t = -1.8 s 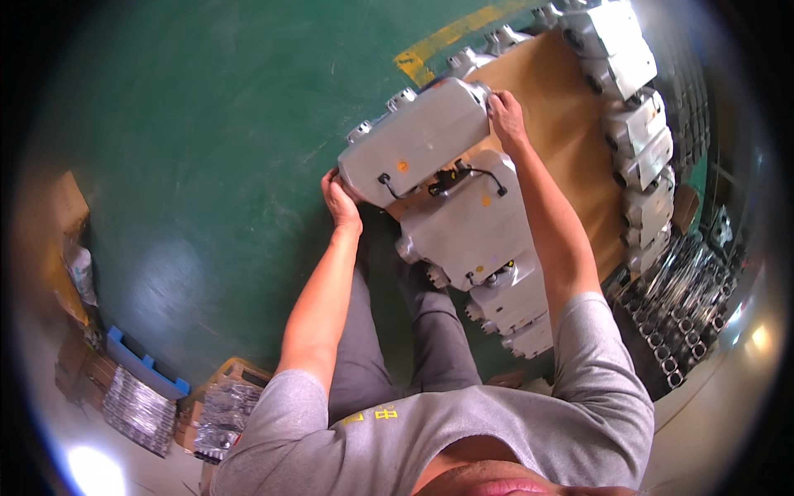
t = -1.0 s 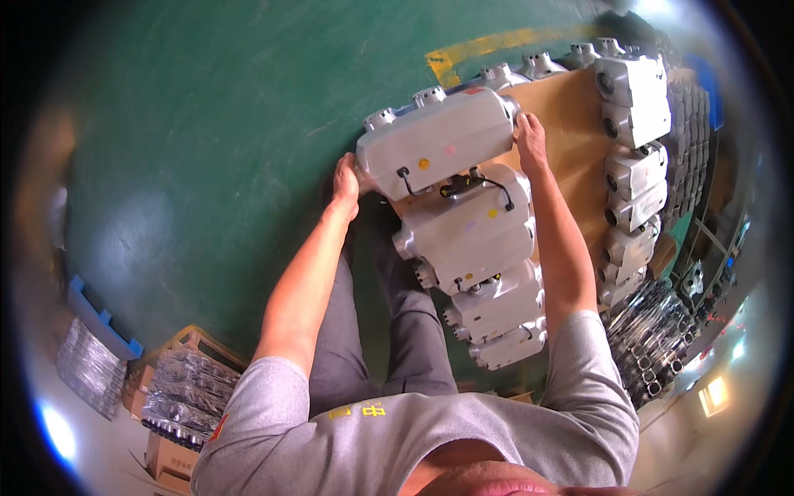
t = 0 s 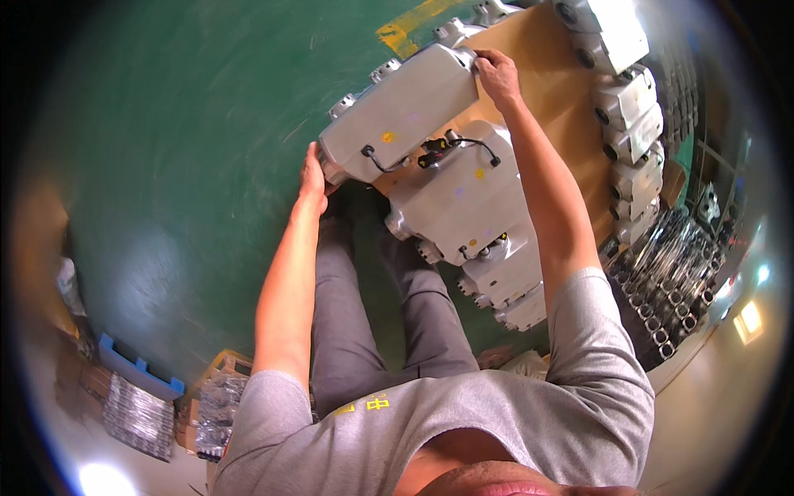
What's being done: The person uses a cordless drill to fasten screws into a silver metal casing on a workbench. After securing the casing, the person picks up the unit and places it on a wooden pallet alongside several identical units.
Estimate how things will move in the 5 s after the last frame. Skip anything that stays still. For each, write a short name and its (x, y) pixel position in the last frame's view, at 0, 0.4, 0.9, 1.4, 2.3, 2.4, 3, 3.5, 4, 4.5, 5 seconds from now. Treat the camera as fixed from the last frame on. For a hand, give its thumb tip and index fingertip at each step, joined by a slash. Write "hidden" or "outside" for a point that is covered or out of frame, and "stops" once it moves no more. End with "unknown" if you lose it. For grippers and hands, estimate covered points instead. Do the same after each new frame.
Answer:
silver metal heater unit: (399, 114) (393, 113) (393, 112) (386, 106) (401, 107) (401, 107) (401, 107) (381, 104) (383, 102) (390, 102) (402, 120)
left hand: (312, 143)/(323, 146) (312, 144)/(327, 150) (309, 149)/(321, 148) (308, 143)/(314, 145) (298, 162)/(291, 160) (310, 144)/(303, 142) (426, 43)/(422, 32) (467, 68)/(453, 55) (462, 66)/(445, 59) (473, 54)/(469, 42) (358, 77)/(373, 70)
right hand: (481, 59)/(474, 52) (477, 58)/(472, 56) (480, 65)/(476, 60) (524, 198)/(521, 189) (444, 282)/(438, 273) (427, 277)/(421, 268) (338, 204)/(326, 197) (326, 174)/(308, 154) (337, 176)/(323, 154) (347, 183)/(329, 173) (219, 310)/(213, 307)

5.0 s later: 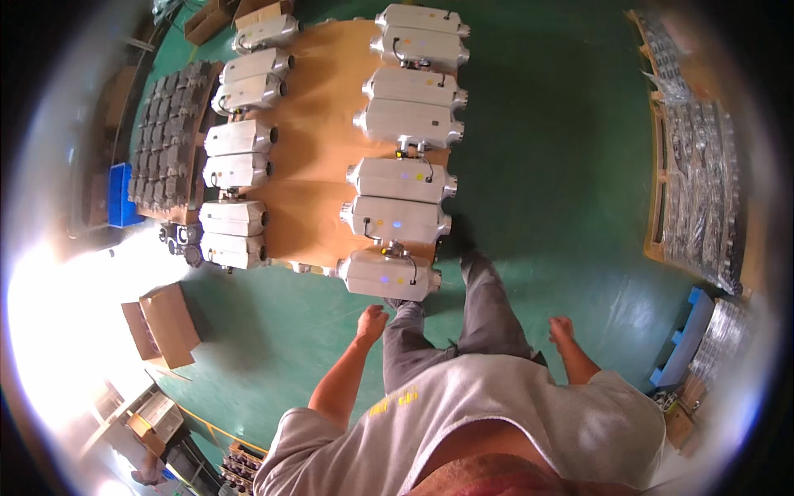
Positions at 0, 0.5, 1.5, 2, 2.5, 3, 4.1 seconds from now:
left hand: (382, 312)/(377, 303) (395, 296)/(388, 292) (421, 104)/(419, 108) (377, 29)/(370, 40) (368, 25)/(372, 35) (371, 25)/(376, 33) (361, 47)/(362, 59)
right hand: (546, 315)/(547, 318) (577, 255)/(574, 255) (540, 53)/(536, 59) (482, 49)/(476, 62) (469, 40)/(461, 48) (470, 42)/(464, 47) (467, 76)/(463, 85)

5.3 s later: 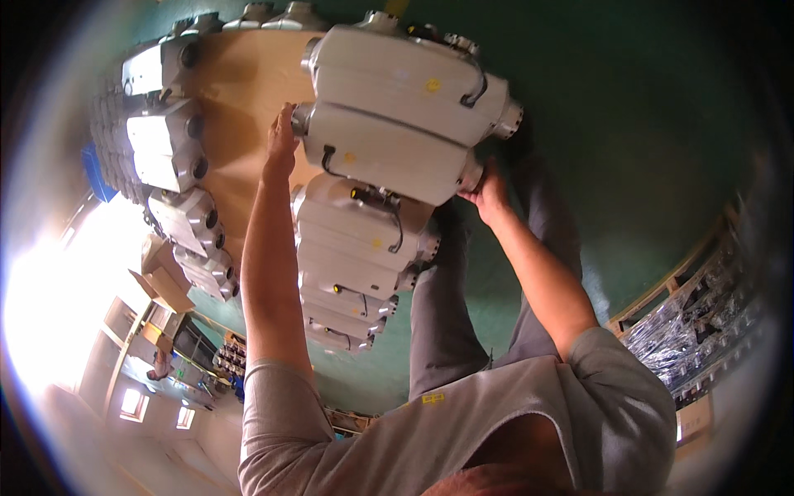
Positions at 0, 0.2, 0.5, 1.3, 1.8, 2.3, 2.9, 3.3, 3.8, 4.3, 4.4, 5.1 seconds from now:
left hand: (286, 112)/(297, 115) (286, 153)/(288, 154) (298, 182)/(303, 185) (300, 177)/(308, 175) (279, 204)/(283, 202) (293, 219)/(298, 220) (291, 219)/(300, 215) (278, 218)/(285, 211) (287, 266)/(289, 262) (295, 258)/(299, 253) stops
right hand: (486, 160)/(466, 165) (470, 198)/(458, 204) (443, 220)/(435, 226) (443, 216)/(433, 219) (468, 230)/(453, 238) (432, 254)/(418, 259) (428, 255)/(417, 255) (435, 258)/(421, 258) (412, 285)/(408, 285) (407, 288)/(406, 279) stops

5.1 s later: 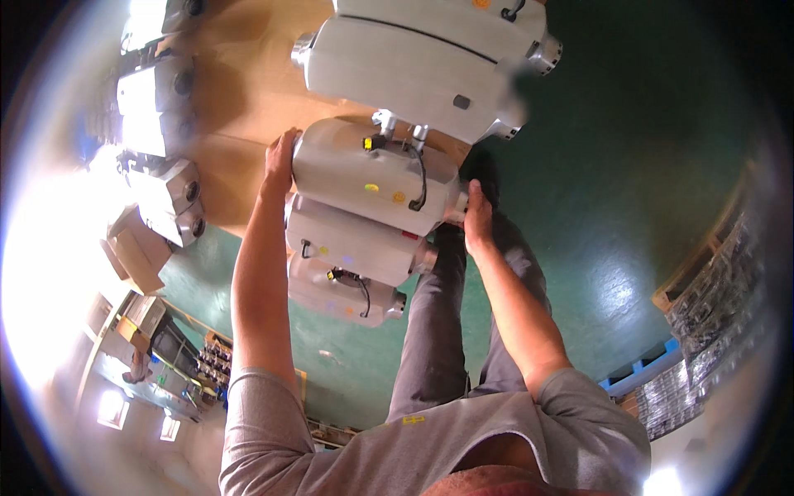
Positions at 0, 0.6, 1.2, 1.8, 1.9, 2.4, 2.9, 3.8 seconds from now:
silver metal heater unit: (342, 291) (342, 291) (342, 291) (342, 291) (342, 291) (342, 291) (345, 274) (348, 266)
left hand: (294, 129)/(305, 132) (298, 212)/(289, 202) (271, 193)/(267, 184) (291, 178)/(301, 179) (294, 177)/(302, 176) (274, 216)/(279, 217) (289, 229)/(301, 234) (272, 255)/(271, 245)
right hand: (478, 182)/(463, 183) (463, 243)/(455, 242) (450, 240)/(447, 232) (457, 230)/(444, 230) (456, 230)/(447, 228) (434, 275)/(428, 269) (423, 273)/(420, 270) (436, 301)/(439, 294)

